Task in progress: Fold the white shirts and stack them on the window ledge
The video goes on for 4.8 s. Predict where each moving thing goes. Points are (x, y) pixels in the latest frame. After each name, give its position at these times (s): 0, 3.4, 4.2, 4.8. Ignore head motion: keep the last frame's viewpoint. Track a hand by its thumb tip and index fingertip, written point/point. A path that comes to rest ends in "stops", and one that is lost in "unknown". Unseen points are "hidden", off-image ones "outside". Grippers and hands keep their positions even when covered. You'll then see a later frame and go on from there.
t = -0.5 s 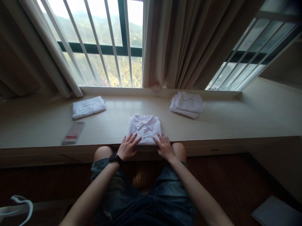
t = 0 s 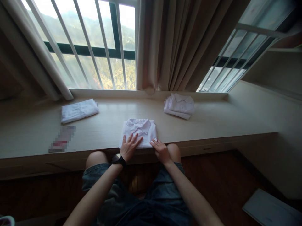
folded white collared shirt: (140, 132) (180, 98) (183, 103) (183, 103)
left hand: (134, 145)/(143, 138) (133, 136)/(137, 135) (130, 131)/(131, 134) (88, 106)/(85, 106)
right hand: (158, 148)/(150, 142) (180, 100)/(185, 96) (159, 113)/(158, 112) (157, 115)/(157, 114)

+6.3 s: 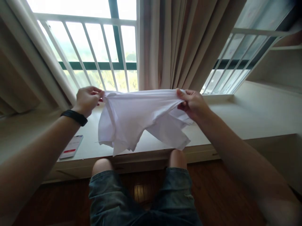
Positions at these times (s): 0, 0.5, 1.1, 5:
white long-sleeved shirt: (142, 116) (154, 130) (134, 120) (147, 146)
left hand: (106, 92)/(104, 92) (147, 101)/(144, 103) (109, 86)/(110, 88) unknown
right hand: (174, 89)/(177, 95) (131, 73)/(136, 80) (158, 112)/(160, 112) (203, 134)/(214, 138)

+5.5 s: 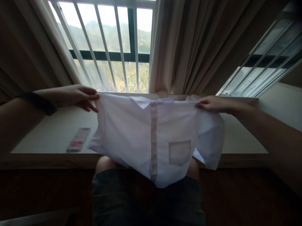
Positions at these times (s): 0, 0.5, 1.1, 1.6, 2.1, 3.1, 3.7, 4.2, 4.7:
white long-sleeved shirt: (153, 137) (153, 61) (146, 126) (144, 132) stops
left hand: (97, 93)/(97, 98) (79, 14)/(72, 23) (114, 143)/(115, 143) (106, 156)/(108, 154) (134, 137)/(134, 131) unknown
right hand: (193, 106)/(199, 111) (250, 37)/(245, 37) (185, 143)/(183, 143) (184, 155)/(179, 150) (182, 139)/(182, 140) (185, 133)/(184, 126) (228, 124)/(219, 121) (257, 129)/(246, 124) (235, 112)/(227, 110)

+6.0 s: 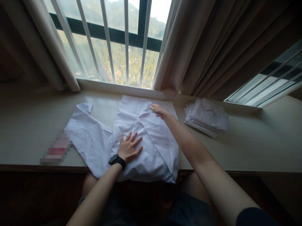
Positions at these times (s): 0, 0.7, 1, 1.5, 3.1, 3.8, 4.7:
white long-sleeved shirt: (144, 138) (149, 140) (150, 143) (149, 142) (146, 138) stops
left hand: (142, 147)/(143, 138) (140, 146)/(142, 138) (155, 150)/(159, 140) (155, 150)/(156, 142) (143, 102)/(141, 100) (158, 143)/(158, 136) (156, 142)/(153, 134)
right hand: (149, 106)/(149, 105) (172, 182)/(177, 175) (180, 183)/(181, 183) (183, 184)/(183, 182) (168, 140)/(169, 132) (176, 137)/(174, 133) (186, 140)/(187, 138)

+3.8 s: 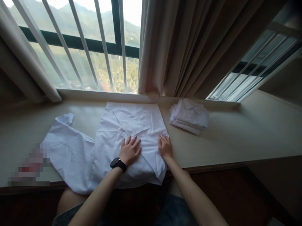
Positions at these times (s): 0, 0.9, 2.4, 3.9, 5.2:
white long-sleeved shirt: (130, 143) (130, 142) (130, 143) (124, 148) (126, 148)
left hand: (141, 148)/(142, 140) (139, 146)/(136, 139) (143, 151)/(142, 142) (141, 151)/(142, 143) (118, 158)/(119, 148)
right hand: (159, 140)/(159, 136) (169, 142)/(170, 139) (165, 145)/(165, 148) (159, 179)/(156, 180) (145, 151)/(144, 143)

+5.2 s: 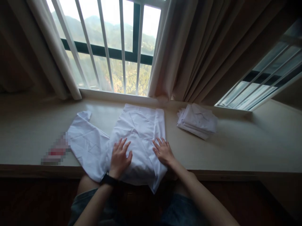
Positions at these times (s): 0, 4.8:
left hand: (130, 151)/(131, 142) (120, 154)/(117, 153)

